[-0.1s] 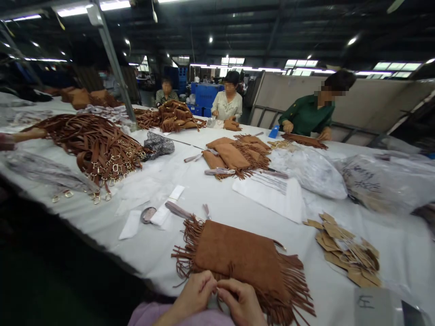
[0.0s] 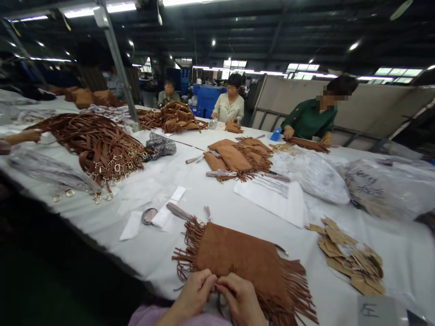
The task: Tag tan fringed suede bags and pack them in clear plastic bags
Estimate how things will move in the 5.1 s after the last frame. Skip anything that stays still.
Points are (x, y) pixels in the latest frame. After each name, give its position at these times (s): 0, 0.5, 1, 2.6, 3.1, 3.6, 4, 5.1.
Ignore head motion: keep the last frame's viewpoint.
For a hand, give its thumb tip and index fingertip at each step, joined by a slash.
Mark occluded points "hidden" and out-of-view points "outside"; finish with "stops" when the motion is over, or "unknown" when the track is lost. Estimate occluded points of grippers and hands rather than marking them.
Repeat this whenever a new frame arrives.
tan fringed suede bag: (241, 261) (229, 257) (230, 257) (241, 270) stops
kraft paper hang tag: (282, 281) (252, 277) (259, 269) hidden hidden hidden hidden hidden
left hand: (213, 272)/(210, 289) (204, 234)/(207, 226) (201, 225)/(212, 218) (178, 265)/(187, 260) (180, 234)/(178, 222) (193, 264)/(193, 264) (194, 264)/(194, 261) (195, 261)/(192, 266)
right hand: (221, 281)/(217, 289) (243, 233)/(242, 238) (255, 231)/(255, 235) (252, 284)/(250, 295) (225, 265)/(224, 272) (212, 264)/(210, 270) (211, 263)/(210, 267) (196, 261)/(193, 267)

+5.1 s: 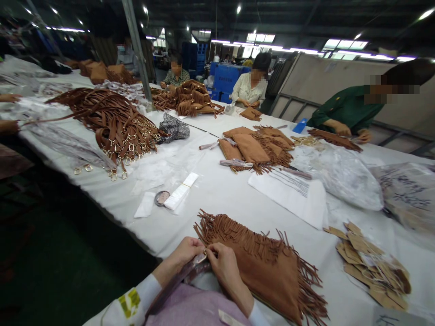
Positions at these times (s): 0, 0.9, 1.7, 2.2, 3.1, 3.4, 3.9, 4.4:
kraft paper hang tag: hidden (220, 280) (215, 276) (203, 237) (209, 236) (206, 241) (195, 239) (180, 238)
left hand: (207, 248)/(204, 252) (210, 245)/(209, 249) (203, 233)/(199, 239) (200, 232)/(199, 237) (197, 237)/(196, 231) (206, 245)/(204, 232) (194, 241)/(196, 226) (193, 258)/(192, 253)
right hand: (209, 249)/(205, 254) (211, 242)/(210, 249) (215, 263)/(212, 265) (214, 246)/(215, 241) (214, 235)/(212, 236) (207, 246)/(200, 240) (210, 237)/(208, 241) (267, 297)/(261, 306)

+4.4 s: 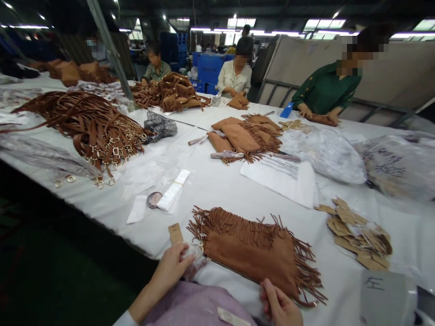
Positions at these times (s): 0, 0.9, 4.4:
tan fringed suede bag: (250, 252) (250, 252) (260, 250)
left hand: (191, 254)/(189, 249) (204, 238)/(205, 253) (220, 228)/(227, 213)
right hand: (265, 279)/(260, 288) (274, 291)/(280, 284) (301, 267)/(298, 247)

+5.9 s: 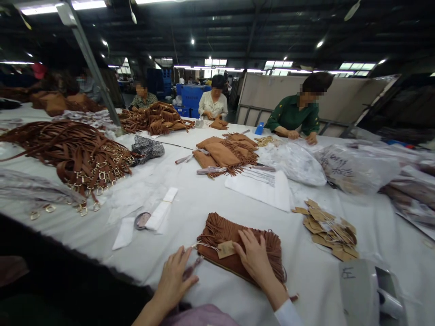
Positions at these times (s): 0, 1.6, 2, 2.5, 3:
tan fringed suede bag: (238, 248) (241, 249) (242, 249) (241, 249) (235, 258)
kraft paper hang tag: (226, 249) (226, 249) (226, 249) (226, 249) (224, 260)
right hand: (237, 243)/(239, 231) (237, 267)/(235, 255) (236, 266)/(230, 256) (235, 264)/(229, 259) (236, 281)/(230, 279)

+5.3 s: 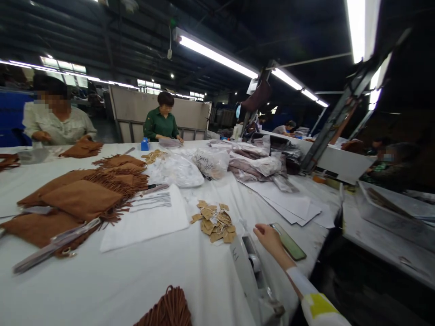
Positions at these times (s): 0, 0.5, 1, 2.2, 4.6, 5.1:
tan fringed suede bag: (164, 312) (164, 312) outside outside outside outside
small clear plastic piece: hidden hidden (217, 248) outside hidden hidden
right hand: (253, 229)/(252, 226) (248, 221)/(249, 227) (226, 248)/(225, 249) outside unknown

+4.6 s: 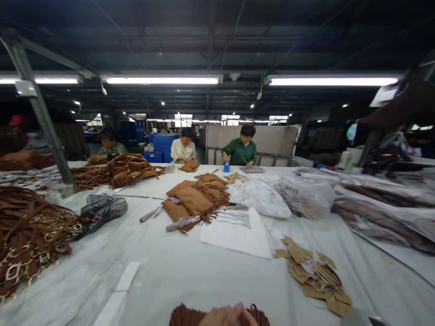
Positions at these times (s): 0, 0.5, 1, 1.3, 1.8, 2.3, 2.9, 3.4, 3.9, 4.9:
clear printed plastic bag: (236, 231) (236, 231) (236, 231) (236, 231) (236, 231) (233, 227) (232, 227) (231, 229) (227, 243) (214, 276)

